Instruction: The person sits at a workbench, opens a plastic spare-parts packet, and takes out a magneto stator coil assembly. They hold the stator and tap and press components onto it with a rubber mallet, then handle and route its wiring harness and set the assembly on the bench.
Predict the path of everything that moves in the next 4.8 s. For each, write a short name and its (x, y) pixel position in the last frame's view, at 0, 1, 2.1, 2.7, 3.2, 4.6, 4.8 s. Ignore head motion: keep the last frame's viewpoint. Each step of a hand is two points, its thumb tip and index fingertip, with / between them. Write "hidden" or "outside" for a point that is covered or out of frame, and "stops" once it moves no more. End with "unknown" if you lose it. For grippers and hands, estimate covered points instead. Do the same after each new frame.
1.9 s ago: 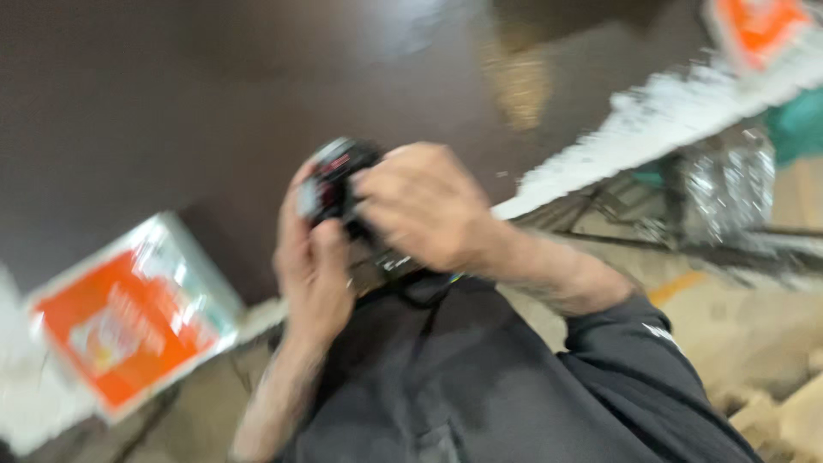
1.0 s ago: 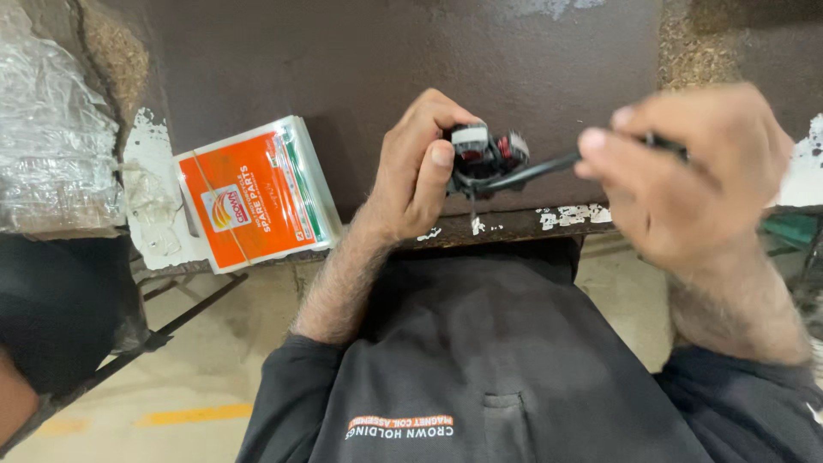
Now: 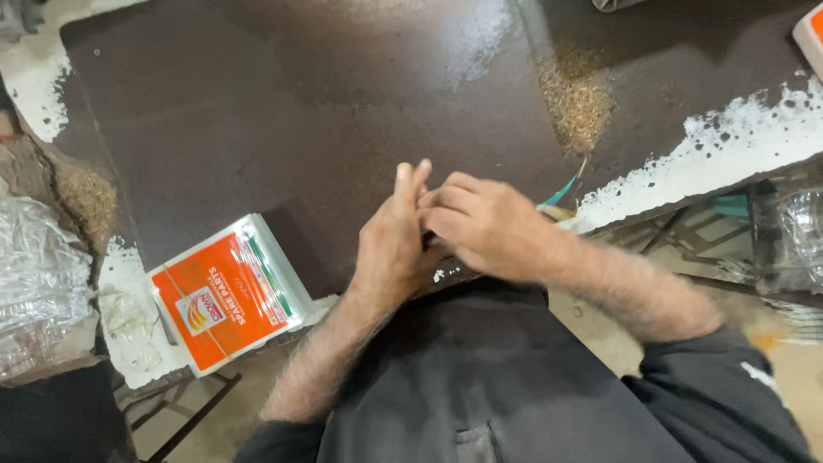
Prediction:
black stator coil with wound-up cable: (430, 231) (429, 184) (495, 174) (492, 191) (494, 190) (400, 213) (395, 213)
banded stack of orange spare-parts packets: (229, 293) (229, 293) (206, 292) (344, 229) (331, 229) (307, 247) (307, 247)
single orange plastic packet: hidden hidden hidden (347, 227) (316, 222) (330, 232) (331, 231)
left hand: (455, 237)/(415, 159) (420, 167)/(364, 99) (282, 236)/(225, 217) (411, 264)/(373, 223) (348, 257)/(336, 252) (374, 225)/(361, 227) (381, 231)/(367, 232)
right hand: (438, 240)/(425, 217) (457, 200)/(478, 103) (519, 137)/(505, 136) (516, 172)/(513, 166) (517, 172)/(513, 166) (394, 183)/(379, 153) (375, 182)/(364, 154)

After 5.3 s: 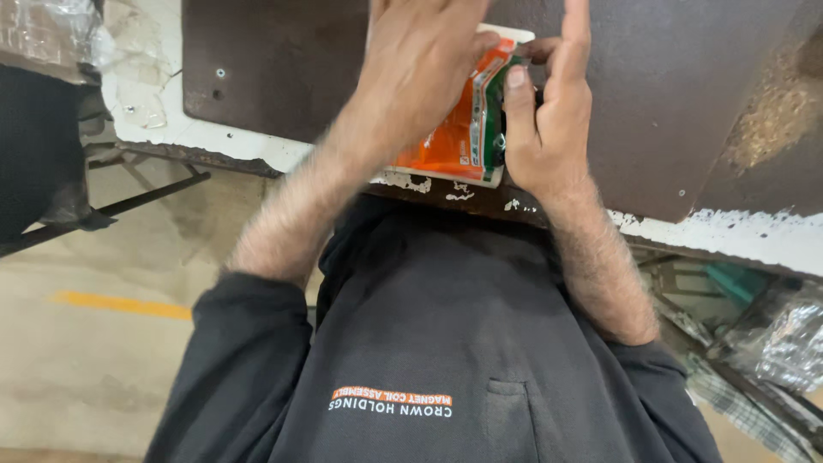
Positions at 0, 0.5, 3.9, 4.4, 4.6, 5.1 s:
black stator coil with wound-up cable: (512, 109) (503, 84) hidden hidden hidden hidden
single orange plastic packet: (450, 105) (444, 86) hidden hidden hidden hidden
black brush-like tool with taped handle: hidden hidden hidden outside (763, 60) (746, 193)
stator coil with loose wiring harness: hidden hidden outside outside outside (588, 47)
left hand: (494, 50)/(492, 23) (490, 17)/(491, 22) outside unknown
right hand: (519, 72)/(583, 1) (485, 113)/outside outside outside (799, 76)/(791, 47) (765, 229)/(766, 204)

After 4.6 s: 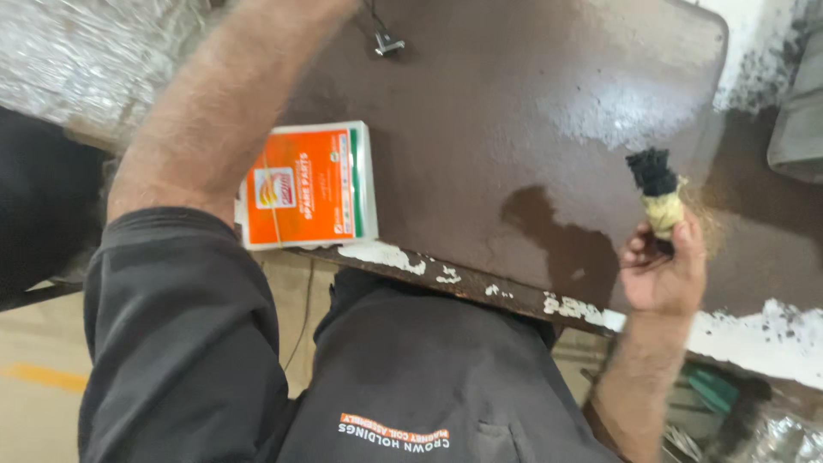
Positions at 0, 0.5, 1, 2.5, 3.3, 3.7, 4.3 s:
black brush-like tool with taped handle: (660, 203) (669, 303) (583, 224) (546, 209) (588, 272) (588, 251) (781, 398)
stator coil with loose wiring harness: (467, 106) (533, 185) (530, 205) (528, 198) (544, 197) (524, 205) (679, 242)
right hand: (685, 217)/(677, 196) (687, 333)/(687, 313) (570, 229)/(592, 212) (530, 210)/(535, 190) (574, 281)/(606, 249) (564, 250)/(588, 228) (786, 415)/(788, 395)

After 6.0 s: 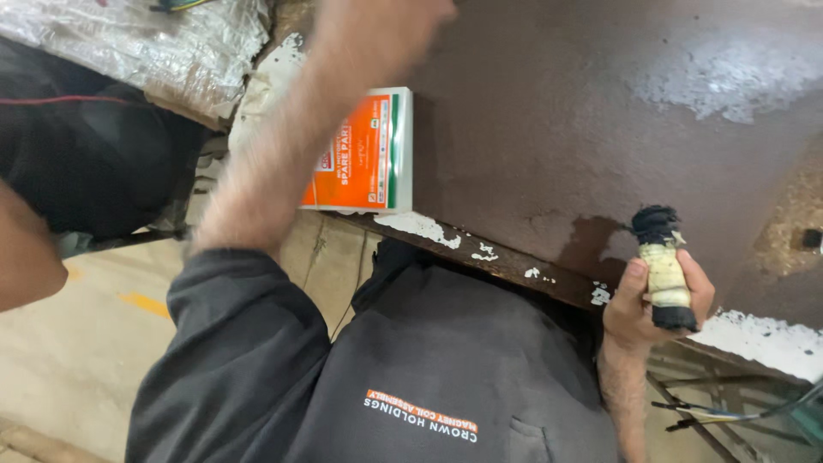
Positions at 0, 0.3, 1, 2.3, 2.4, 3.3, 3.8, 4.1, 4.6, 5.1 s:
black brush-like tool with taped handle: (664, 268) (661, 269) (772, 283) (684, 173) (668, 179) (788, 295) (675, 286) (710, 287) (786, 357) (791, 359)
stator coil with loose wiring harness: hidden hidden hidden (618, 183) (618, 184) (645, 159) (649, 204) (657, 216) (792, 245) outside
right hand: (641, 262)/(681, 260) (638, 263)/(679, 258) (768, 293)/(789, 260) (673, 183)/(673, 168) (653, 185)/(659, 170) (780, 316)/outside (662, 275)/(702, 252) (711, 294)/(728, 268) (781, 351)/(818, 356) (776, 360)/(811, 363)

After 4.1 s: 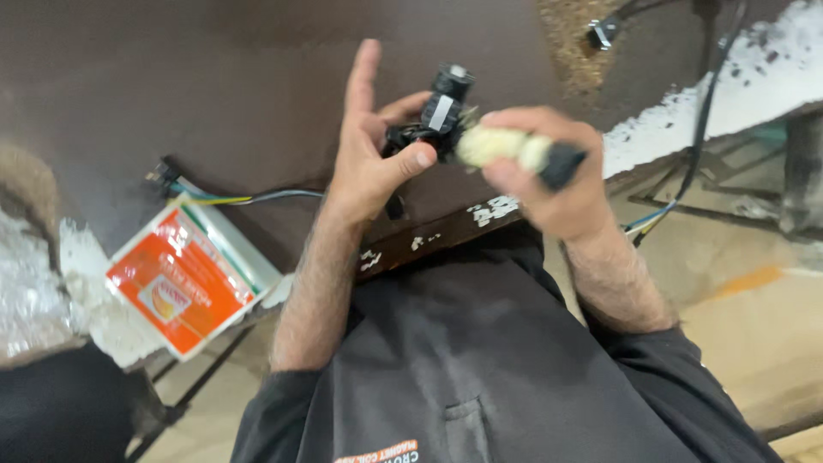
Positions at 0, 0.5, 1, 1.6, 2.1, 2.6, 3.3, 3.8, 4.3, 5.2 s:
black brush-like tool with taped handle: (512, 149) (649, 135) (657, 131) (578, 131) (499, 129) (487, 112) (427, 231) (410, 140) (434, 107) (466, 152)
stator coil with loose wiring harness: (435, 122) (573, 44) outside stops
right hand: (515, 155)/(512, 122) (640, 133)/(671, 112) (646, 142)/(675, 120) (568, 153)/(588, 114) (477, 148)/(506, 111) (488, 142)/(503, 101) (393, 224)/(421, 197) (388, 144)/(408, 89) (421, 116)/(442, 72) (451, 168)/(472, 132)

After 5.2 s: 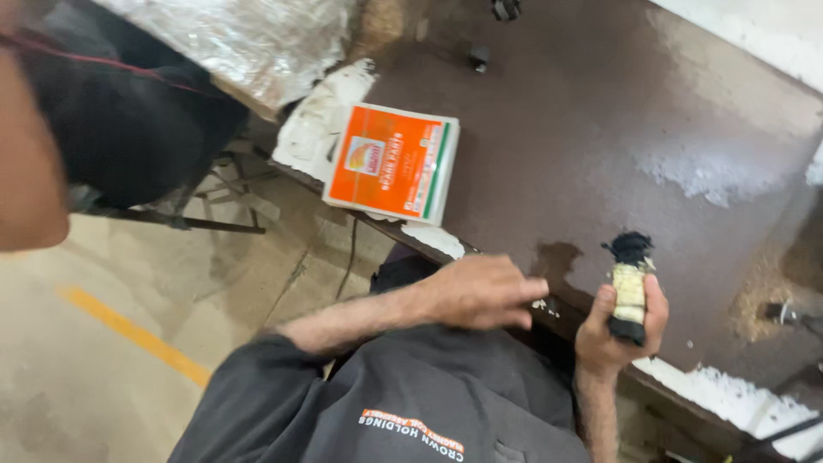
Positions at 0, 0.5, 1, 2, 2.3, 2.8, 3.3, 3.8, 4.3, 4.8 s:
black brush-like tool with taped handle: (629, 288) (625, 290) (638, 298) (647, 263) (650, 262) (654, 257) (645, 310) (648, 323) outside (688, 363)
stator coil with loose wiring harness: (505, 8) (556, 55) (601, 97) (606, 255) (604, 247) (612, 251) (634, 244) (629, 249) (803, 318) (805, 323)
right hand: (608, 287)/(646, 282) (602, 290)/(645, 283) (620, 301)/(658, 293) (625, 271)/(643, 257) (620, 264)/(631, 249) (647, 257)/(665, 247) (629, 309)/(674, 294) (663, 341)/(667, 316) outside (686, 375)/(707, 363)

